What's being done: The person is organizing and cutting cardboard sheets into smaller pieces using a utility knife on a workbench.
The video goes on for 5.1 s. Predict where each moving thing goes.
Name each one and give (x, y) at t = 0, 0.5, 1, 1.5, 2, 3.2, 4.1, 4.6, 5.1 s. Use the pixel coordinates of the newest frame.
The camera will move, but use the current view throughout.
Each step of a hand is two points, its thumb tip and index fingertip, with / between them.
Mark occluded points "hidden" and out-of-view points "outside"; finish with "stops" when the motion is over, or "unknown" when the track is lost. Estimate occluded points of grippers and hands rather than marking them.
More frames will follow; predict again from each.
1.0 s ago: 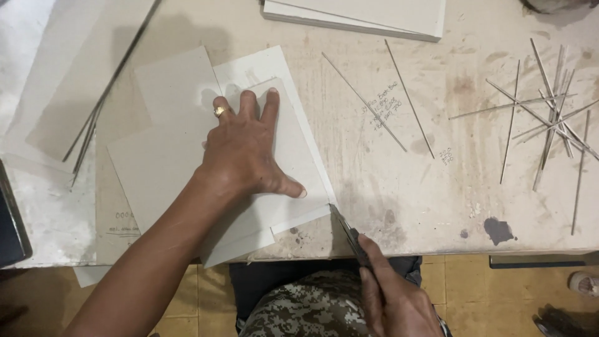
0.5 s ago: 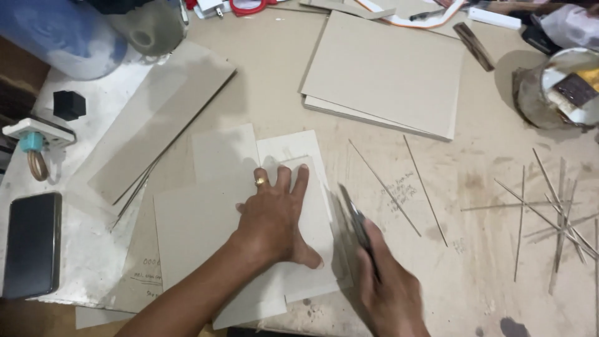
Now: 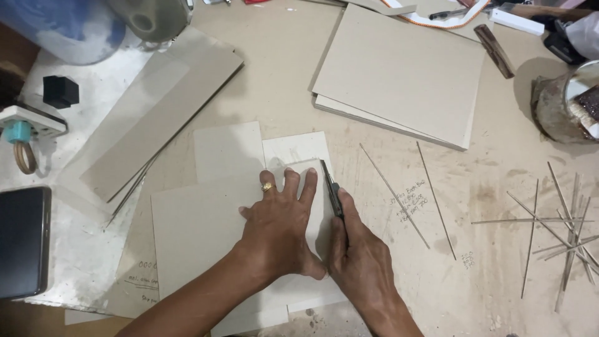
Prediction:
black utility knife: (334, 197) (332, 195) (336, 221) (361, 317) (392, 335) (331, 193) (400, 324) (413, 280) (427, 217)
thin cardboard strip: (395, 196) (395, 196) (395, 196) (395, 196) (395, 196) (395, 196) (395, 196) (395, 196) (427, 189)
right hand: (336, 226)/(342, 191) (334, 225)/(341, 189) (339, 251)/(341, 207) outside/(367, 313) outside/(402, 326) (334, 222)/(338, 184) outside/(404, 320) (402, 318)/(416, 275) (436, 241)/(437, 214)

